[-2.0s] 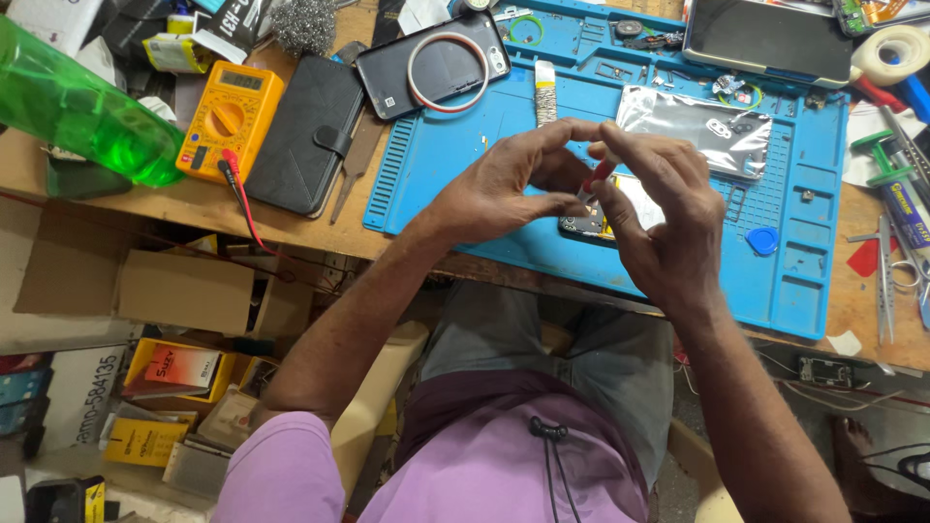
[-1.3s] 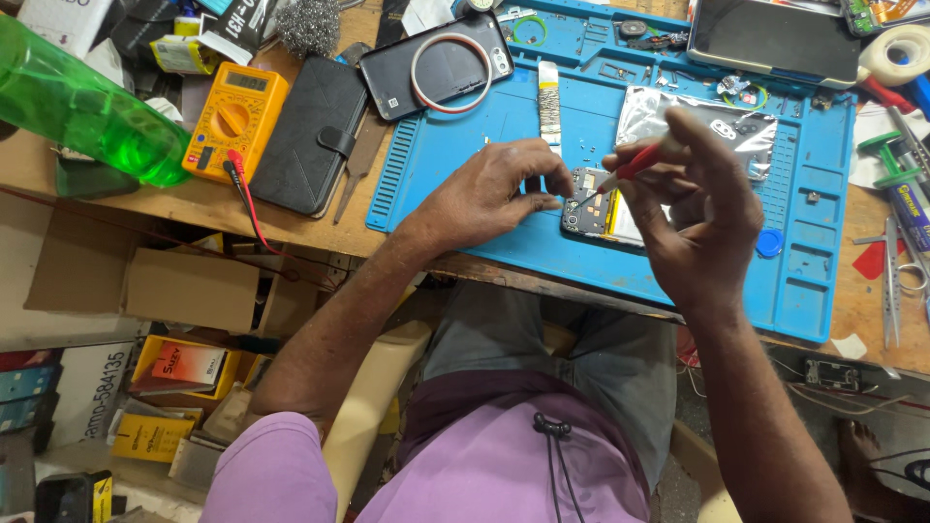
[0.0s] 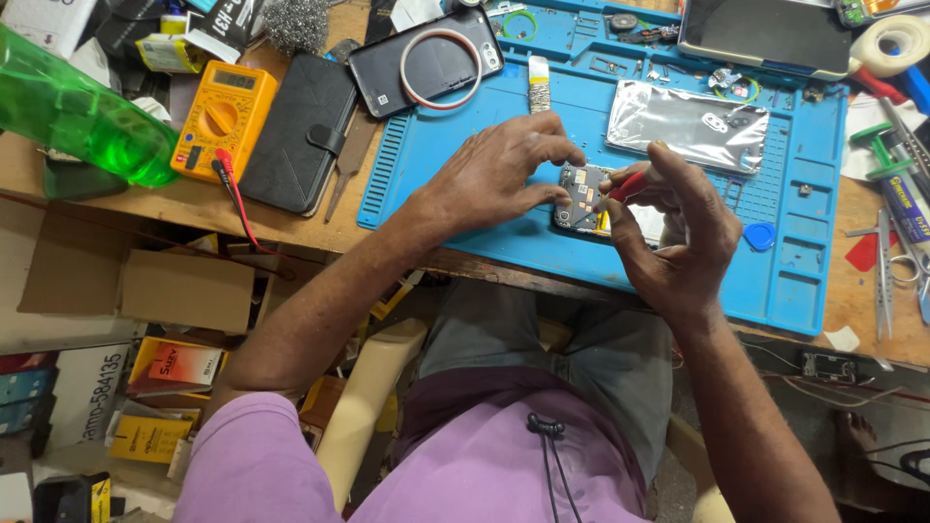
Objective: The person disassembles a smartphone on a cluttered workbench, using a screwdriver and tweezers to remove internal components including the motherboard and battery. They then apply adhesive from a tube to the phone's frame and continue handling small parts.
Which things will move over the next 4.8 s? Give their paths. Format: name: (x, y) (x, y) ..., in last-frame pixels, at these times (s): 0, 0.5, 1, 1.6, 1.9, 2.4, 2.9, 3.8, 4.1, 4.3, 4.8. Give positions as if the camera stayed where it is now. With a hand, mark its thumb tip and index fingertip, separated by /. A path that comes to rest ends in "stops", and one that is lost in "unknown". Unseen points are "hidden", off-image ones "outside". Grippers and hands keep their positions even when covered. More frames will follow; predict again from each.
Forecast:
red and white screwdriver: (628, 185) (611, 189) (606, 186) (603, 185) (594, 182) (599, 180) (609, 178) (779, 123) (819, 174) (814, 183) (815, 186)
black plastic motherboard cover: (580, 198) (580, 198) (580, 198) (580, 198) (580, 198) (580, 198) (580, 198) (580, 198) (580, 198) (655, 215) (635, 207)
left hand: (565, 205)/(577, 162) (555, 215)/(567, 173) (555, 215)/(567, 171) (587, 207)/(615, 157) (592, 210)/(626, 140) (596, 210)/(616, 136) (598, 211)/(626, 139) (606, 145)/(610, 140) (583, 207)/(625, 177) (571, 213)/(627, 192) (583, 201)/(639, 192)
right hand: (607, 204)/(651, 145) (592, 207)/(631, 152) (575, 201)/(619, 156) (591, 207)/(598, 148) (593, 210)/(599, 150) (588, 201)/(594, 143) (590, 200)/(602, 138) (757, 147)/(865, 86) (799, 194)/(914, 146) (796, 202)/(905, 161) (797, 203)/(912, 164)

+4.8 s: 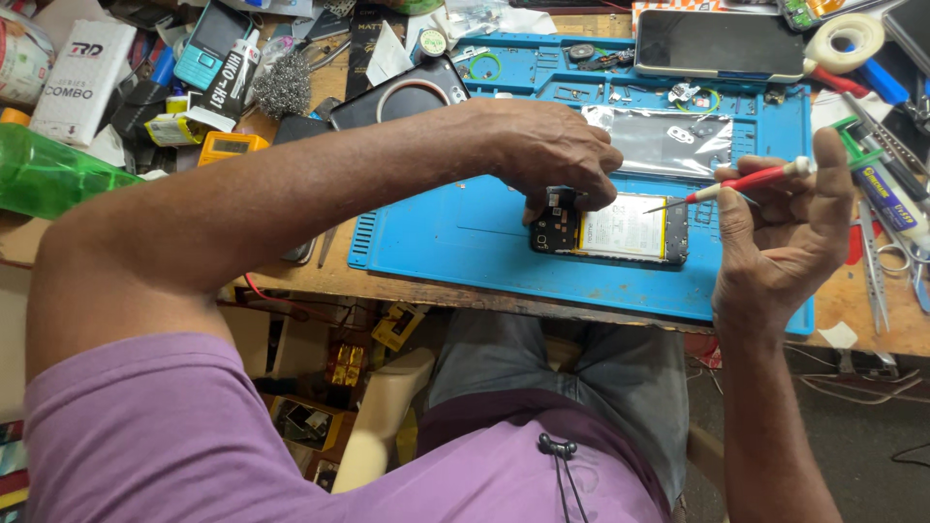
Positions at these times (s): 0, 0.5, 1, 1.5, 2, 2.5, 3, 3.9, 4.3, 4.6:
opened smartphone: (609, 227) (609, 227) (609, 227) (625, 207) (600, 201) (607, 215) (617, 211) (619, 217) stops
black plastic motherboard cover: (555, 219) (530, 191) (507, 121) (501, 153) stops
left hand: (536, 220)/(584, 208) (540, 195)/(529, 189) (505, 154)/(492, 116) (450, 165)/(435, 118) (516, 180)/(584, 139) (534, 189)/(595, 174) (547, 181)/(614, 171) (552, 183)/(626, 177) stops
right hand: (727, 202)/(815, 156) (727, 196)/(815, 143) (664, 220)/(680, 166) (616, 249)/(631, 163) (612, 210)/(631, 160) (626, 182)/(598, 125) (627, 188)/(605, 131) (646, 198)/(631, 143) (641, 198)/(622, 137) (640, 194)/(615, 137)

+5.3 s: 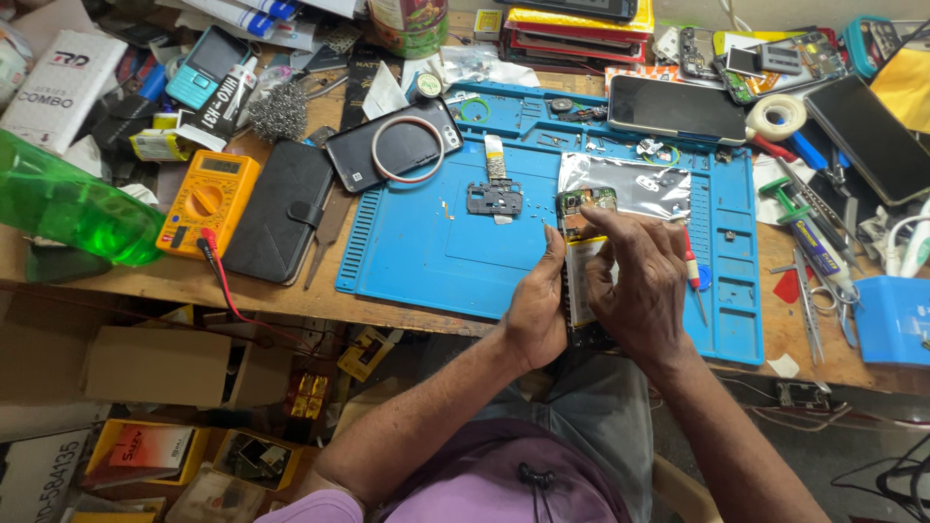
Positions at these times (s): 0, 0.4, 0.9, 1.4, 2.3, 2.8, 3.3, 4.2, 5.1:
opened smartphone: (586, 266) (583, 262) (586, 269) (588, 272) (599, 288) (599, 288) (548, 268) (563, 279) (556, 291)
metal tweezers: (808, 305) (808, 305) (808, 305) (808, 305) (808, 305) (808, 305) (808, 305) (804, 324) (661, 329)
left hand: (546, 231)/(596, 225) (546, 232)/(602, 227) (545, 234)/(606, 230) (545, 230)/(621, 227) (591, 252)/(610, 239) (593, 259)/(610, 242) (581, 258)/(589, 221) (573, 321)/(590, 247) (564, 321)/(577, 259)
right hand: (606, 250)/(590, 205) (606, 256)/(594, 212) (624, 249)/(606, 194) (614, 290)/(587, 258) (650, 279)/(631, 257) (632, 295)/(608, 261) (709, 288)/(713, 255) (812, 356)/(818, 320) (619, 335)/(628, 320)

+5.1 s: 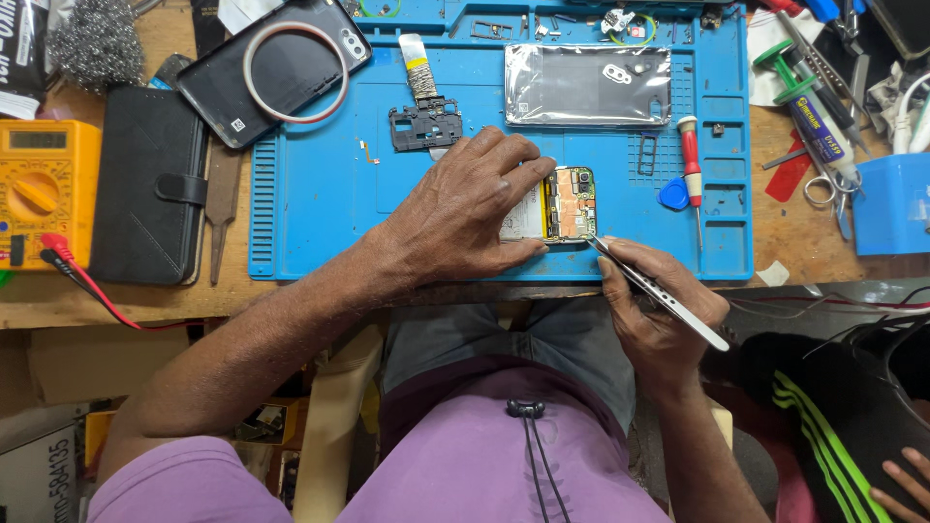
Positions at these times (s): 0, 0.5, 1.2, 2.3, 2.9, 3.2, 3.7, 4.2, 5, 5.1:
metal tweezers: (660, 295) (634, 309) (626, 313) (619, 305) (599, 307) (605, 308) (604, 305) (600, 303) (609, 296) (612, 296)
left hand: (536, 251)/(548, 166) (542, 247)/(547, 168) (546, 247)/(545, 174) (540, 252)/(543, 173) (534, 252)/(543, 173) (536, 256)/(544, 174) (536, 253)/(545, 175) (537, 254)/(546, 176) (542, 261)/(564, 224) (541, 260)/(563, 227)
right hand: (604, 260)/(616, 242) (597, 263)/(612, 252) (597, 260)/(611, 246) (595, 259)/(610, 242) (590, 268)/(602, 255) (593, 268)/(604, 255) (590, 272)/(605, 258) (585, 266)/(596, 252) stops

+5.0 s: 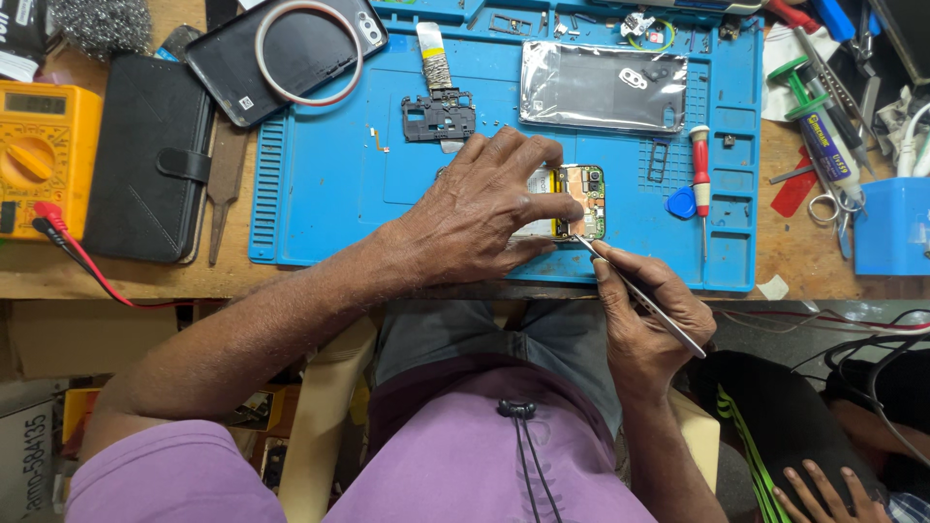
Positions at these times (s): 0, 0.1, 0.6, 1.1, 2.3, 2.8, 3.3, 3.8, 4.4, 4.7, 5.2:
metal tweezers: (641, 298) (642, 298) (649, 291) (653, 281) (637, 294) (683, 301) (689, 291) (647, 295) (654, 272) (654, 269) (638, 264)
left hand: (550, 257)/(575, 221) (549, 256)/(574, 224) (551, 255)/(572, 223) (550, 254)/(573, 225) (547, 266)/(569, 229) (549, 261)/(586, 234) (567, 247)/(594, 235) (547, 241)/(546, 236) (540, 245)/(543, 239) stops
right hand: (598, 262)/(609, 249) (597, 262)/(608, 249) (605, 260)/(616, 246) (605, 258)/(616, 237) (587, 275)/(594, 255) (635, 278)/(650, 263) (644, 268)/(661, 250) (605, 275)/(612, 257) (606, 257)/(600, 238) (606, 256)/(599, 235) (594, 256)/(586, 232)

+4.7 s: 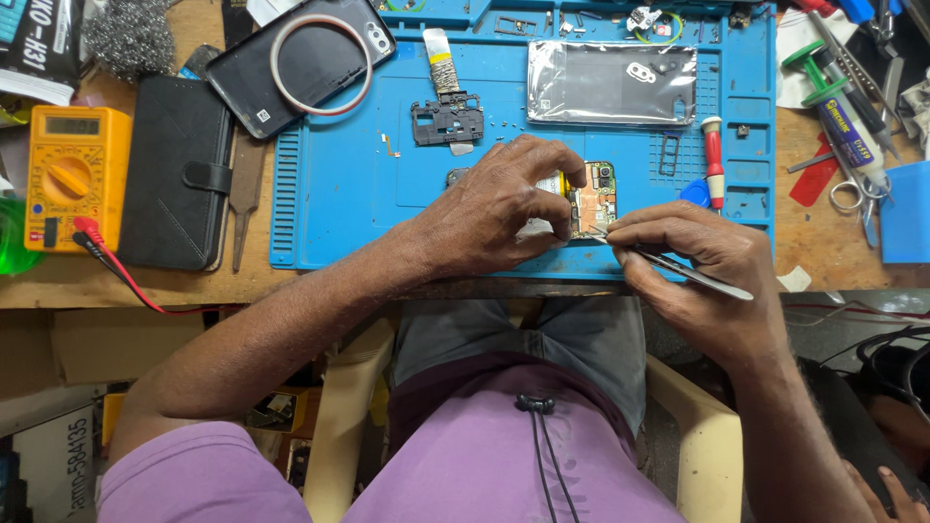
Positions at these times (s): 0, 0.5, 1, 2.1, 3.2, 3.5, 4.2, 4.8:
opened smartphone: (536, 202) (536, 202) (536, 202) (559, 203) (552, 198) stops
metal tweezers: (674, 266) (658, 262) (605, 313) (607, 310) (608, 306) (618, 305) (610, 310) (621, 311)
left hand: (557, 246)/(560, 243) (557, 246)/(556, 242) (559, 248)/(561, 242) (577, 244)/(589, 170) (562, 254)/(584, 216) (560, 250)/(578, 217) (574, 256)/(589, 216) (595, 233)/(605, 163)
right hand: (625, 254)/(617, 233) (612, 254)/(603, 231) (583, 289)/(580, 276) (588, 284)/(583, 271) (586, 274)/(594, 258) (591, 277)/(605, 256) (585, 281)/(592, 266) (594, 282)/(606, 266)

